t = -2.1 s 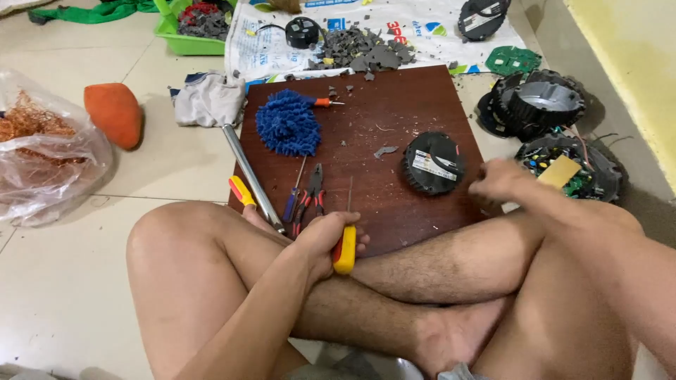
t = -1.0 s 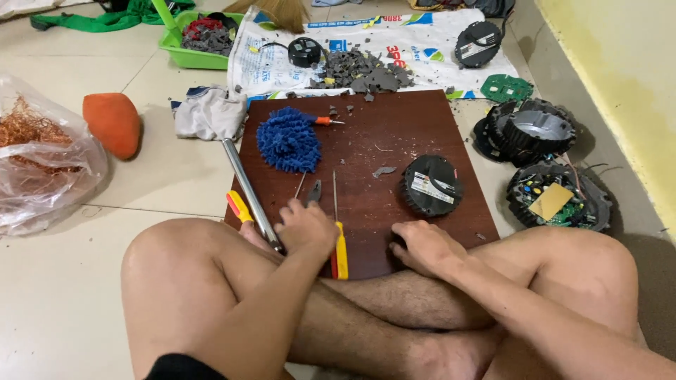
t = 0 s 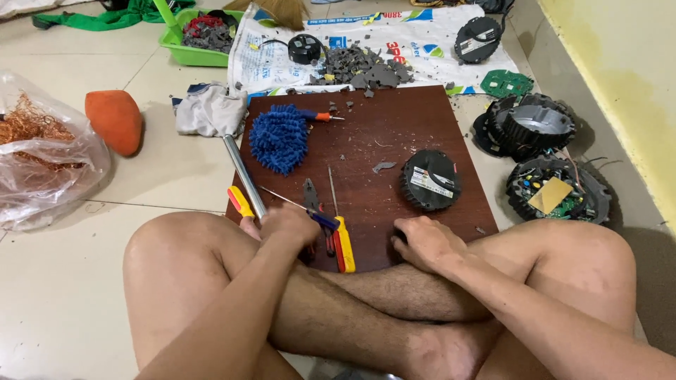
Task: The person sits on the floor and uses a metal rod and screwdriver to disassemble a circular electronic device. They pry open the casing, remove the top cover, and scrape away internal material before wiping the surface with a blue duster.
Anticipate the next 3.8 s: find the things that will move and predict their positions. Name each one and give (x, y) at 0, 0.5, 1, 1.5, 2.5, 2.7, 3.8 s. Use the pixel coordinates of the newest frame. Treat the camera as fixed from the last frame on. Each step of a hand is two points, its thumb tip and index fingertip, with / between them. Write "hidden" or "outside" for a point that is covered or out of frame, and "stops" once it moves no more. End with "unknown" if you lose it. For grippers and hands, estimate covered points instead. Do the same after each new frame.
blue and orange screwdriver: (320, 116) (320, 116) (320, 116) (316, 116) (491, 188) (530, 141) (455, 192)
shiny metal rod: (246, 182) (246, 182) (246, 182) (246, 182) (270, 187) (265, 195) (364, 247)
left hand: (304, 214)/(293, 216) (340, 222)/(324, 219) (327, 181)/(321, 181) (329, 177)/(323, 185) (295, 208)/(268, 208) (280, 191)/(273, 211) (368, 252)/(375, 274)
right hand: (397, 241)/(399, 241) (380, 219)/(381, 217) (336, 156)/(336, 139) (328, 126)/(332, 114) (454, 210)/(449, 206) (488, 147)/(485, 160) (455, 191)/(461, 211)

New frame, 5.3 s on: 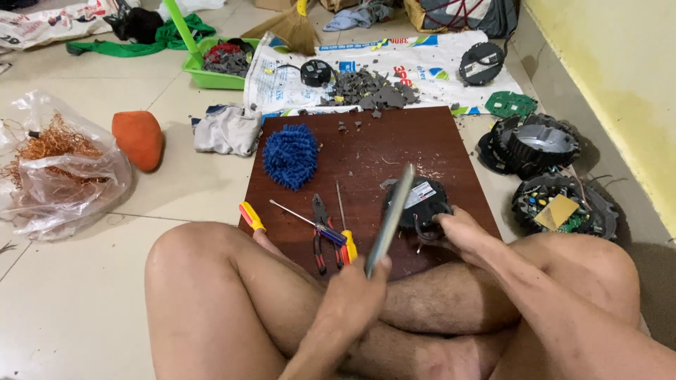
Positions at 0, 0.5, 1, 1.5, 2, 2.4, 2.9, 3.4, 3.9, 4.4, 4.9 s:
shiny metal rod: (382, 243) (376, 248) (363, 211) (366, 214) (346, 241) (314, 198) (325, 200) (325, 200) (370, 243) (378, 198) (393, 269)
round black device body: (419, 205) (423, 207) (428, 207) (424, 208) (419, 215) (425, 229) (421, 229) (422, 228) (418, 214) stops
round black cover with label: (420, 197) (423, 200) (428, 201) (423, 204) (418, 211) (429, 226) (425, 227) (426, 226) (419, 210) stops
left hand: (384, 258)/(374, 277) (381, 267)/(365, 280) (373, 242)/(355, 245) (373, 248)/(358, 255) (354, 245)/(349, 264) (312, 220)/(300, 208) (327, 221)/(315, 217) (328, 222)/(315, 217) (371, 266)/(362, 279) (391, 264)/(364, 254) (398, 301)/(383, 321)
right hand: (435, 220)/(431, 214) (445, 231)/(433, 222) (452, 233)/(442, 213) (452, 233)/(439, 209) (435, 216)/(443, 196) (447, 219)/(439, 198) (441, 218)/(433, 197) (441, 216)/(433, 196) (428, 210)/(442, 211) (435, 215)/(444, 214) (445, 217)/(451, 217)

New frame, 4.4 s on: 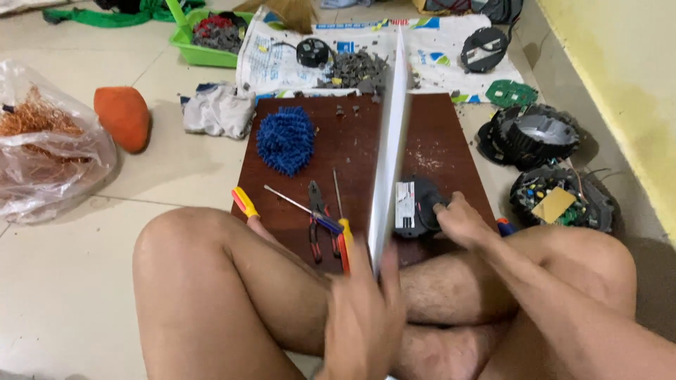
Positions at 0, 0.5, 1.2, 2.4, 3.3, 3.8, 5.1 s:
slim dark blue screwdriver: (314, 214) (314, 214) (314, 214) (314, 214) (314, 214) (314, 214) (355, 226)
shiny metal rod: (386, 185) (396, 259) (389, 182) (390, 238) (307, 157) (312, 161) (310, 174)
round black device body: (417, 207) (418, 206) (428, 196) (434, 191) (432, 212) (421, 204) (419, 204)
round black cover with label: (416, 205) (420, 203) (427, 193) (433, 187) (433, 209) (420, 198) (419, 201)
left hand: (396, 254)/(367, 242) (400, 291)/(383, 311) (397, 225)/(383, 245) (395, 261)/(382, 282) (289, 186)/(287, 175) (292, 190)/(292, 185) (343, 241)/(350, 235)
right hand: (438, 205)/(446, 204) (447, 207)/(453, 208) (456, 213)/(448, 225) (456, 210)/(451, 217) (463, 199)/(482, 182) (397, 211)/(445, 196) (405, 228)/(433, 180)

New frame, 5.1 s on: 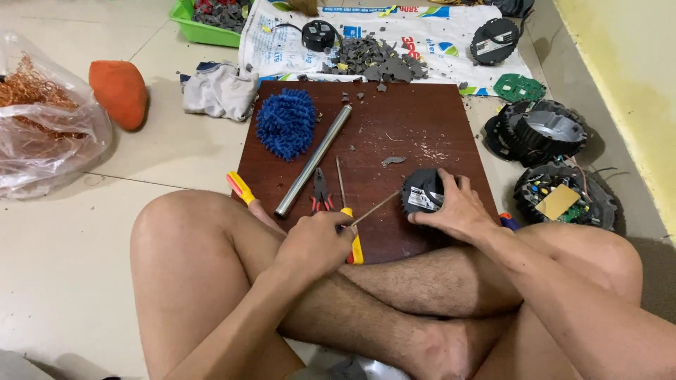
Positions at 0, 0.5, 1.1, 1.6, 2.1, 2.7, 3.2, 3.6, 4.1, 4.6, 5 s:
slim dark blue screwdriver: (365, 215) (370, 226) (370, 224) (379, 222) (379, 215) (368, 204) (391, 206) (412, 209) (414, 218) (402, 225) (418, 237)
round black device body: (425, 195) (425, 195) (425, 196) (426, 196) (425, 197) (427, 199) (429, 189) (432, 191) (426, 195) (421, 200) (413, 204)
round black cover with label: (425, 192) (426, 193) (426, 193) (427, 195) (427, 195) (428, 197) (433, 187) (439, 186) (432, 191) (421, 197) (415, 198)
left hand: (349, 230)/(356, 224) (356, 242)/(370, 236) (356, 242)/(363, 233) (357, 246)/(365, 235) (354, 244)/(361, 229) (355, 211)/(364, 203) (428, 225)/(427, 229) (395, 228)/(401, 227) (396, 232)/(397, 232) (376, 261)/(387, 226) (403, 259)/(409, 258)
right hand: (410, 219)/(440, 171) (409, 224)/(441, 173) (410, 227)/(439, 173) (412, 228)/(437, 172) (413, 229)/(436, 172) (421, 228)/(435, 172) (426, 224)/(442, 173) (420, 208)/(449, 175) (412, 222)/(457, 177) (432, 191)/(457, 203) (435, 201)/(436, 212)

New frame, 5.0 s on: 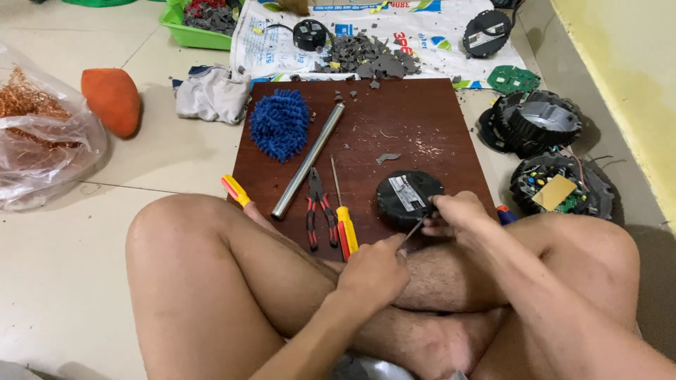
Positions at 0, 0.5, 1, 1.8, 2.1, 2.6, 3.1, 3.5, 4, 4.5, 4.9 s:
slim dark blue screwdriver: (411, 233) (402, 234) (392, 236) (391, 242) (390, 244) (396, 244) (393, 243) (393, 242) (384, 235) (382, 259) (371, 248)
round black device body: (409, 199) (405, 200) (402, 207) (399, 207) (395, 214) (403, 215) (398, 219) (398, 219) (398, 219) (399, 223) (402, 216)
round black cover with label: (410, 194) (407, 193) (408, 199) (405, 201) (404, 205) (411, 204) (429, 194) (437, 194) (418, 173) (374, 179) (356, 170)
left hand: (399, 256)/(405, 254) (396, 259)/(396, 254) (381, 261)/(384, 250) (385, 264)/(389, 253) (372, 269)/(380, 258) (374, 262)/(383, 258) (374, 265)/(383, 247) (372, 266)/(381, 251) (380, 246)/(378, 243) (362, 194)/(359, 189) (348, 188)/(347, 186)
right hand: (430, 196)/(431, 207) (419, 228)/(421, 198) (402, 239)/(420, 171) (393, 244)/(413, 180) (405, 244)/(411, 170) (414, 234)/(424, 169) (453, 186)/(446, 195) (459, 171)/(464, 176) (449, 163)/(449, 165) (420, 210)/(410, 185) (414, 182)/(420, 174)

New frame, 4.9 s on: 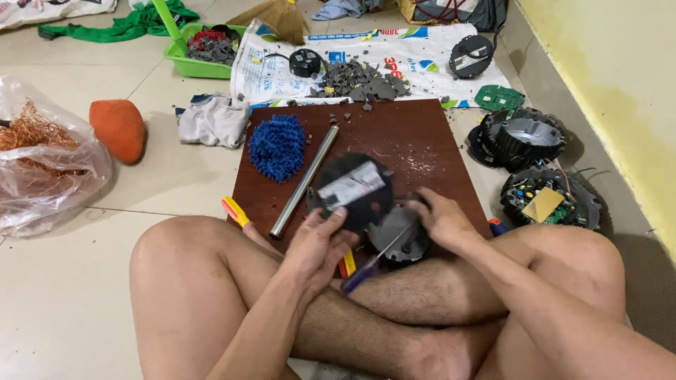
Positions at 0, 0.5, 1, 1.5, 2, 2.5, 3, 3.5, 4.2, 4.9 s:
slim dark blue screwdriver: (370, 265) (383, 156) (382, 130) stops
round black device body: (399, 233) (434, 177) (431, 169) stops
round black cover with label: (353, 190) (378, 225) (406, 246) (398, 268) (405, 258) (404, 265) (384, 246) (393, 229) (510, 160) (532, 109)
left hand: (345, 207)/(344, 205) (351, 234)/(370, 224) (367, 260)/(390, 237) (379, 238)/(373, 235) (382, 246)/(370, 237) (381, 238)/(376, 250) (354, 220)/(355, 222) (353, 258)/(361, 212) (370, 235)/(372, 242) (371, 234)/(373, 248)
right hand: (410, 200)/(417, 192) (450, 168)/(463, 173) (406, 219)/(411, 220) (401, 230)/(400, 237) (414, 223)/(414, 229) (408, 225)/(407, 234) (413, 208)/(415, 229) (412, 231)/(410, 224) (539, 162)/(537, 175) (533, 156)/(519, 159)

